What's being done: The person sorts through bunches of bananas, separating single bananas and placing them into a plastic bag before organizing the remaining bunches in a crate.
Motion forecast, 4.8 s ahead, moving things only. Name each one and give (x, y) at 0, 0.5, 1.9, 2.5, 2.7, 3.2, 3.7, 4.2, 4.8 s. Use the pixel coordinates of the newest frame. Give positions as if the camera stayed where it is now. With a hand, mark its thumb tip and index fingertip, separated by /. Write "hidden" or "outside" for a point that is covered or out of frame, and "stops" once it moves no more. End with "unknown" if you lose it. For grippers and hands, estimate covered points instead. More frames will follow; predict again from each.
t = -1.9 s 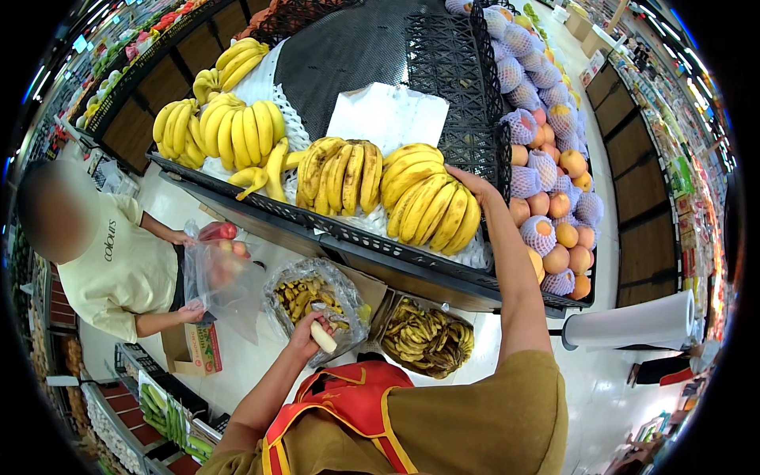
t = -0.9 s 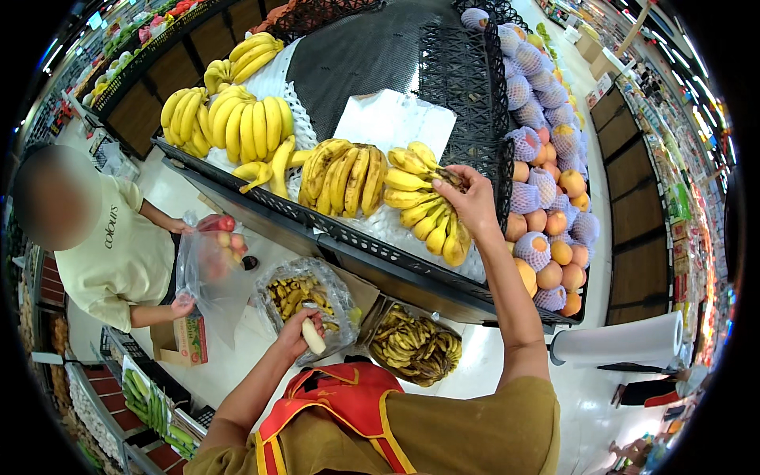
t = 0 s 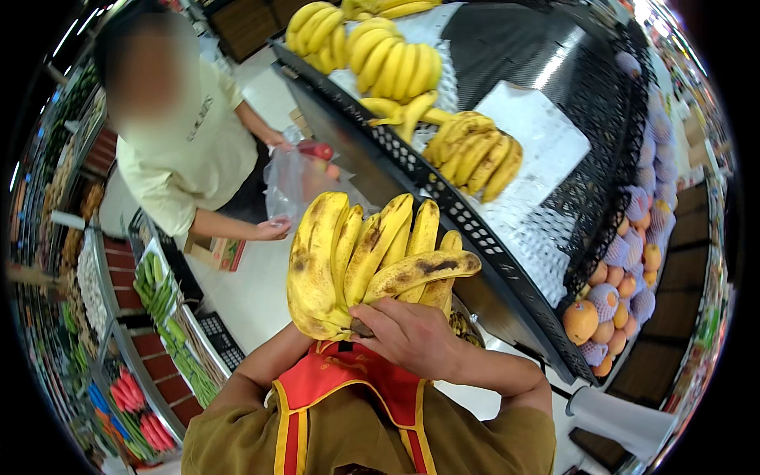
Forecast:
large bunch of yellow bananas: (368, 261) (277, 260) (266, 314) (270, 312) (270, 314) (269, 317) (273, 315) (269, 319) (268, 310)
single bruised banana: (422, 270) (320, 262) (300, 284) (302, 287) (306, 295) (304, 301) (301, 298) (295, 298) (286, 297)
left hand: (346, 264)/(375, 256) (297, 271)/(324, 263) (294, 307)/(284, 293) (286, 324)/(295, 306) (285, 329)/(297, 311) (324, 307)/(325, 281) (327, 298)/(334, 279) (308, 303)/(312, 302) (310, 290)/(330, 269)
right hand: (363, 343)/(358, 310) (280, 329)/(266, 302) (281, 352)/(263, 333) (275, 351)/(264, 334) (276, 353)/(265, 335) (274, 359)/(259, 339) (270, 357)/(256, 337) (266, 356)/(261, 344) (267, 354)/(255, 339)

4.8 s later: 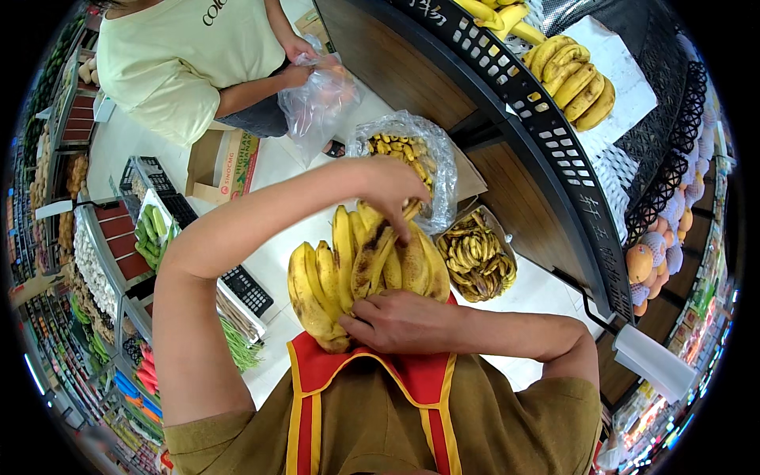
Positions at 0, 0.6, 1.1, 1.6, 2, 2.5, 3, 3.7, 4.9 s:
large bunch of yellow bananas: (360, 271) (363, 275) (361, 276) (373, 253) (375, 272) (377, 280) (387, 272) (400, 258) (512, 274)
peeled banana piece: hidden (369, 205) (354, 187) (288, 198) (362, 229) (351, 268) (350, 266) (294, 230) (603, 186)
single bruised banana: (380, 247) (400, 249) (405, 246) (427, 227) (412, 246) (407, 245) (406, 223) (297, 170) (618, 189)
left hand: (406, 232)/(425, 201) (409, 222)/(418, 214) (398, 177)/(399, 165) (309, 198)/(309, 192) (377, 242)/(374, 231) (397, 251)/(396, 246) (402, 252)/(403, 233) (310, 189)/(310, 189) (633, 188)/(623, 169)
right hand: (369, 333)/(350, 316) (377, 336)/(359, 317) (384, 322)/(373, 299) (402, 297)/(395, 271) (402, 308)/(390, 289) (414, 312)/(388, 298) (408, 313)/(384, 297) (421, 310)/(411, 289) (506, 313)/(519, 295)

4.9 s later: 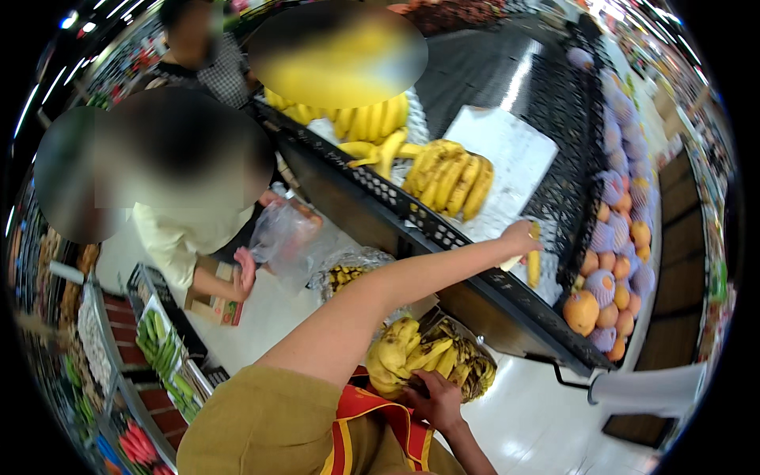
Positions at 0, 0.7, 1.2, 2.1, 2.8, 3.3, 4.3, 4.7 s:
large bunch of yellow bananas: (406, 356) (340, 311) (292, 276) (300, 273) (285, 268) (309, 276) (309, 290) (291, 293)
peeled banana piece: (512, 260) (270, 301) hidden hidden hidden hidden hidden hidden
clear plastic produce bag: (283, 240) (283, 240) (302, 247) (323, 283) (324, 307) (317, 301) (328, 301) (316, 302)
left hand: (542, 247)/(533, 235) (278, 297)/(276, 290) (309, 289)/(300, 272) (340, 331)/(344, 317) (343, 338)/(337, 308) (329, 341)/(325, 322) (331, 350)/(332, 340) (330, 361)/(327, 343)
right hand: (408, 391)/(417, 374) (364, 319)/(368, 301) (301, 260)/(306, 242) (307, 245)/(311, 243) (295, 244)/(299, 243) (324, 257)/(324, 256) (321, 284)/(327, 277) (295, 291)/(307, 283)

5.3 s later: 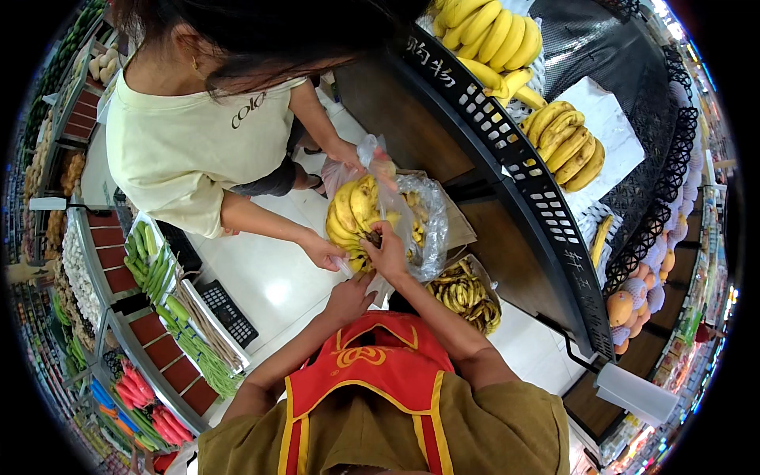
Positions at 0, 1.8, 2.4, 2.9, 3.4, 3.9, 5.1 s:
large bunch of yellow bananas: (360, 216) (357, 231) (346, 241) (314, 221) (273, 216) (273, 216) hidden
peeled banana piece: hidden hidden hidden hidden (341, 286) (441, 270) (436, 179)
clear plastic produce bag: (366, 220) (363, 228) (355, 239) (308, 231) (268, 228) (268, 228) hidden
left hand: (375, 294)/(374, 273) (351, 287)/(355, 279) (337, 287)/(336, 285) (285, 257)/(284, 253) (341, 250)/(347, 248) (420, 253)/(436, 243) (410, 189)/(417, 181)
right hand: (364, 241)/(375, 226) (366, 261)/(370, 258) (345, 266)/(354, 260) (381, 288)/(381, 283) (394, 295)/(389, 289) (443, 286)/(445, 263) (499, 243)/(483, 233)

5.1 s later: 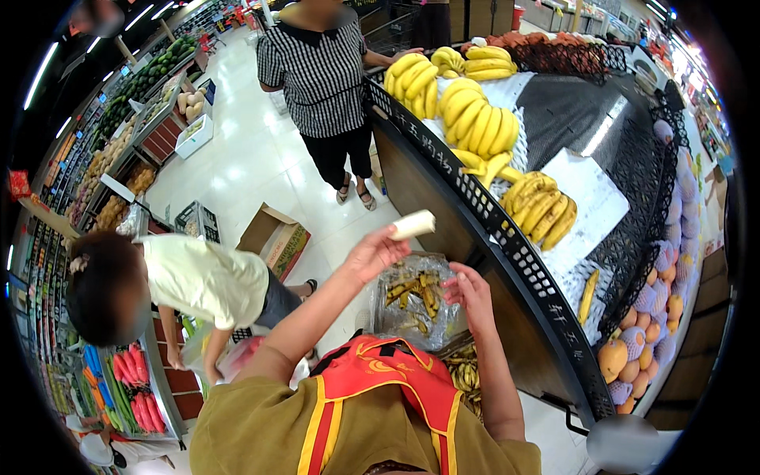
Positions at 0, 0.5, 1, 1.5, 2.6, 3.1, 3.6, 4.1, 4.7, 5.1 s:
peeled banana piece: (412, 224) (301, 132) (298, 122) (286, 121) (288, 121) (292, 109) (287, 108) (286, 107) (324, 108) (417, 165)
left hand: (392, 227)/(401, 226) (292, 141)/(302, 140) (284, 129)/(298, 126) (279, 126)/(289, 125) (280, 130)/(290, 128) (282, 118)/(287, 118) (278, 114)/(283, 115) (277, 114)/(282, 116) (311, 115)/(322, 115) (404, 161)/(417, 169)
right hand: (461, 276)/(452, 271) (423, 331)/(421, 338) (419, 350)/(417, 354) (427, 347)/(423, 353) (421, 354)/(419, 359) (430, 351)/(427, 356) (432, 349)/(429, 354) (436, 349)/(434, 354) (423, 346)/(420, 351) (426, 351)/(424, 355)

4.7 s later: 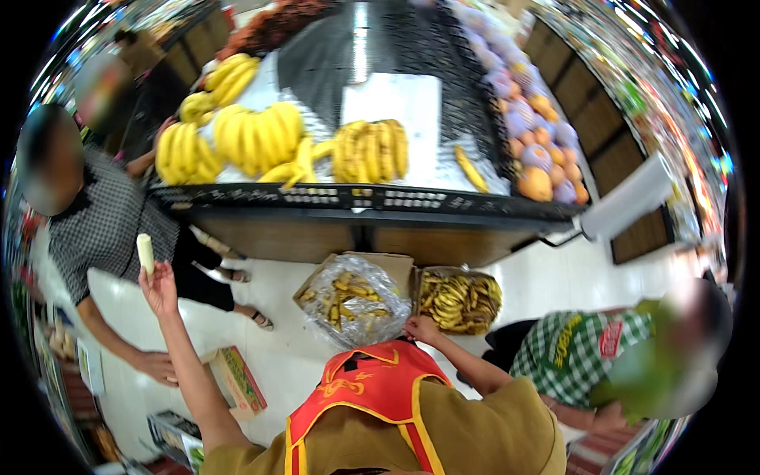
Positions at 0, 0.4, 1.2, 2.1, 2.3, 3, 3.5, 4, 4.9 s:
peeled banana piece: (145, 253) (256, 226) (440, 275) (446, 265) (440, 270) (453, 272) (500, 166) (490, 165) hidden
left hand: (142, 270)/(149, 261) (244, 235)/(259, 228) (426, 279)/(437, 274) (352, 330)/(353, 333) (335, 348)/(335, 349) (360, 354)/(358, 354) (348, 358)/(347, 357) (357, 367)/(353, 366) (340, 304)/(327, 297)
right hand: (403, 327)/(407, 332) (411, 327)/(412, 330) (430, 293)/(430, 281) (444, 272)/(443, 264) (439, 278)/(436, 270) (453, 280)/(451, 273) (496, 175)/(502, 178) (484, 171)/(498, 173) (363, 294)/(360, 289)

